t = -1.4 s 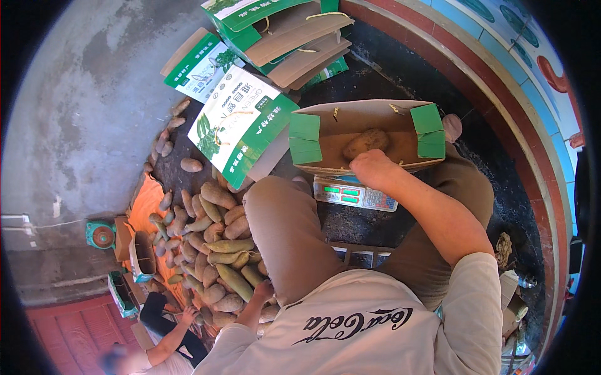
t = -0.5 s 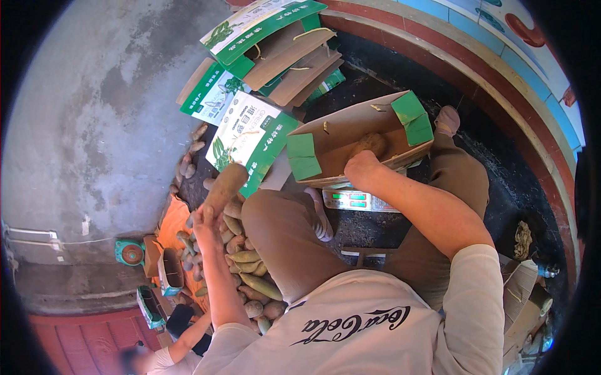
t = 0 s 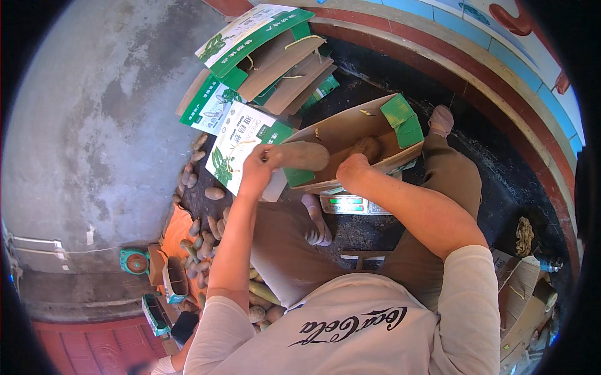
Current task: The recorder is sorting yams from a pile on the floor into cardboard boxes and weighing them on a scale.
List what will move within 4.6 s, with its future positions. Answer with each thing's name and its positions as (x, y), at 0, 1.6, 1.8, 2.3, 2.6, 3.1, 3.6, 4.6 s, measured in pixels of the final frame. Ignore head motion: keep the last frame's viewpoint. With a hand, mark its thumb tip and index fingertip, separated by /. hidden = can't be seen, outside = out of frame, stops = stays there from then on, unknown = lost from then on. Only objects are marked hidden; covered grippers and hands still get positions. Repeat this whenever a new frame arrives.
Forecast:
green-flapped cardboard box: (353, 143) (353, 147) (352, 148) (349, 149) (352, 149) (352, 150) (353, 150) (359, 155)
long reddish-brown yam: (299, 156) (329, 160) stops
small brown yam: (251, 242) (251, 242) (251, 242) (251, 242) (251, 242) (257, 238) (260, 238) (396, 149)
left hand: (278, 153)/(274, 148) (257, 229)/(228, 201) (279, 253)/(288, 237) (266, 249)/(265, 246) (274, 270)/(267, 258) (273, 248)/(268, 235) (263, 243)/(254, 241) (248, 179)/(245, 173)
right hand: (352, 183)/(350, 178) (357, 179)/(359, 178) (357, 177)/(359, 176) (358, 175)/(359, 176) (362, 181)/(362, 175) (365, 186)/(363, 179) (365, 183)/(366, 183) (360, 190)/(363, 189)

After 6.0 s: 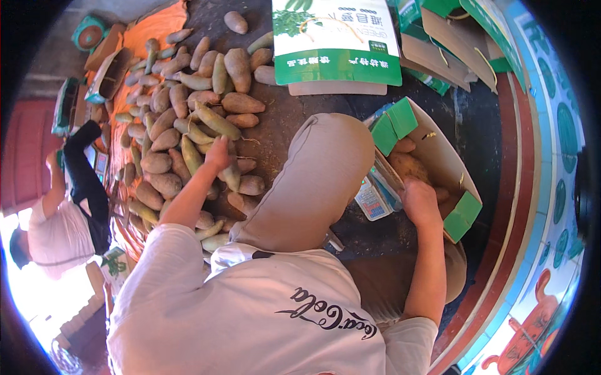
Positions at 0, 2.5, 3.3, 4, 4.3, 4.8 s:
greenish yam: (228, 172) hidden hidden (386, 165) stops
right hand: (404, 191)/(406, 186) (396, 182)/(394, 181) (399, 190)/(397, 184) (400, 195)/(400, 189) (399, 195)/(398, 190) (394, 196)/(398, 190)

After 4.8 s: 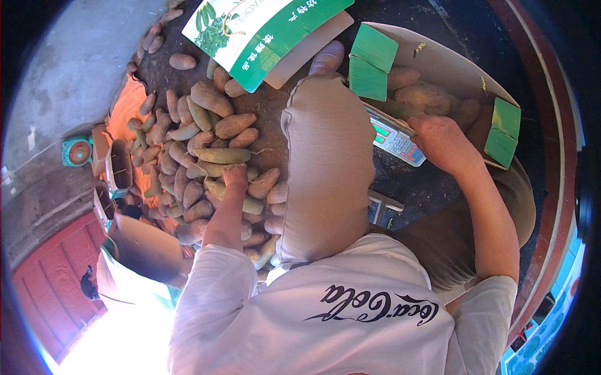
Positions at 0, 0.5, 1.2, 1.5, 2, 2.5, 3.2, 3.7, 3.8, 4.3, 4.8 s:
green yam with thin root: hidden (241, 176) outside (452, 69) (428, 101) (440, 110) (456, 122) (456, 122) (456, 122) hidden hidden
large tapered brown yam: (264, 183) (264, 183) (264, 183) (264, 183) (264, 183) (267, 180) (264, 181) (242, 148) (225, 129) (447, 81) (440, 105)
left hand: (242, 173)/(244, 167) (256, 175)/(256, 173) (123, 33)/(186, 37) (475, 45)/(473, 42) (255, 142)/(251, 132) (284, 192)/(276, 172) (276, 182)/(277, 173) (237, 157)/(223, 151) (215, 140)/(198, 135) (399, 70)/(365, 23) (225, 84)/(219, 73)
right hand: (420, 140)/(420, 130) (418, 140)/(419, 131) (424, 92)/(447, 43) (445, 100)/(474, 53) (432, 115)/(433, 106) (411, 127)/(414, 122) (408, 126)/(411, 121) (408, 116)/(415, 95) (411, 109)/(417, 77) (444, 117)/(486, 62) (455, 119)/(443, 87)

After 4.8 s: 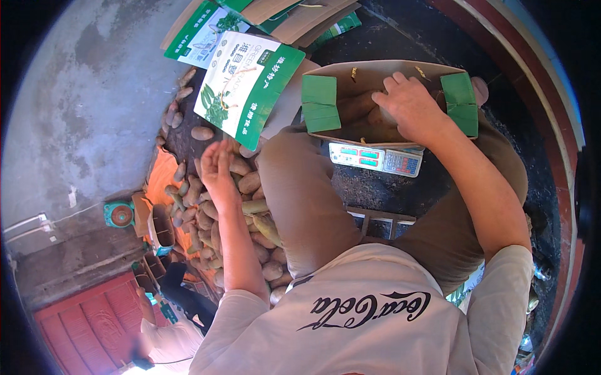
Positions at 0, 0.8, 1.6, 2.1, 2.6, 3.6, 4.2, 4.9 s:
large tapered brown yam: (387, 112) (367, 105) stops
plump brown yam: hidden hidden hidden (235, 169) (312, 109) (390, 103) (394, 110) (396, 118)
left hand: (224, 150)/(219, 143) (317, 213)/(308, 207) (307, 201)/(296, 199) (225, 178)/(217, 180) (307, 115)/(286, 96) (202, 166)/(200, 159) (218, 169)/(220, 163) (230, 171)/(232, 166)
right hand: (406, 117)/(383, 96) (386, 129)/(383, 122) (381, 128)/(378, 119) (376, 120)/(375, 106) (353, 134)/(336, 83) (408, 120)/(407, 93) (412, 127)/(410, 103) (401, 103)/(400, 100)

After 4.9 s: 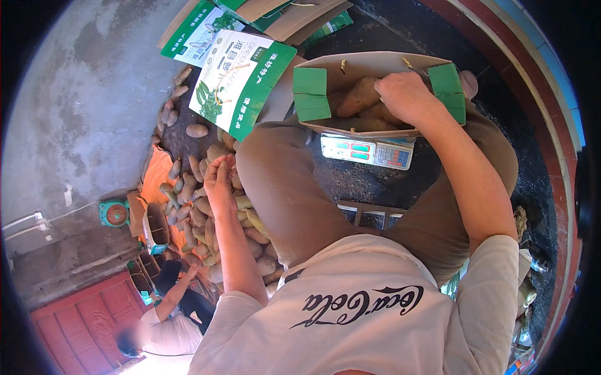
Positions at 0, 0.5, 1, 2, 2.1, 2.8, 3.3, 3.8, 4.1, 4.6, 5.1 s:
long yellow-green yam: (256, 221) (256, 221) (256, 221) (256, 221) (260, 227) (266, 234) (262, 240) (210, 155) (249, 79) (329, 101) (379, 123)
left hand: (224, 161)/(226, 157) (247, 178)/(249, 176) (276, 209)/(277, 209) (268, 224)/(259, 215) (264, 224)/(261, 215) (263, 232)/(259, 228) (263, 244)/(255, 242) (183, 164)/(184, 177) (175, 91)/(180, 104) (313, 91)/(297, 93) (379, 99)/(382, 81)
right hand: (390, 94)/(389, 92) (391, 87)/(394, 89) (380, 99)/(388, 96) (373, 114)/(379, 108) (372, 114)/(378, 107) (371, 98)/(379, 93) (375, 89)/(384, 83) (383, 77)/(392, 72) (385, 68)/(391, 62) (391, 68)/(395, 61) (396, 65)/(400, 59)

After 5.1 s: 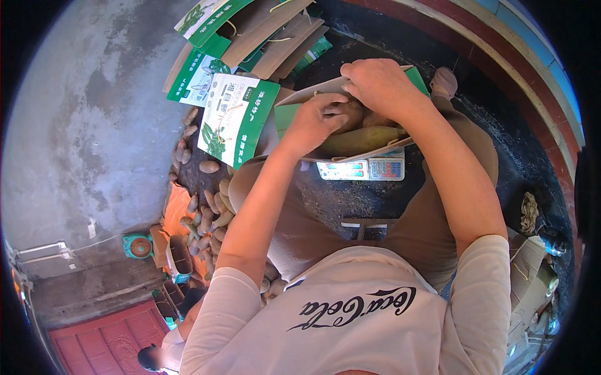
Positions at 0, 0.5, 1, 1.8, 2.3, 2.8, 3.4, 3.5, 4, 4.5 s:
printed cardboard box with rope handles: (526, 269) (526, 269) (526, 269) (526, 269) (526, 269) (495, 272) (514, 182) (514, 183) (528, 204) (480, 206)
left hand: (345, 120)/(347, 102) (237, 133)/(233, 125) (233, 133)/(229, 127) (243, 130)/(242, 125) (246, 135)/(245, 127) (250, 135)/(250, 130) (254, 131)/(253, 125) (252, 131)/(251, 126) (256, 127)/(255, 123) (261, 139)/(262, 138)
right hand: (352, 85)/(356, 78) (353, 86)/(358, 80) (352, 97)/(357, 92) (465, 60)/(465, 53) (524, 243)/(538, 239) (500, 249)/(504, 247) (500, 175)/(507, 165) (499, 181)/(506, 167) (508, 176)/(517, 165) (469, 127)/(471, 113)

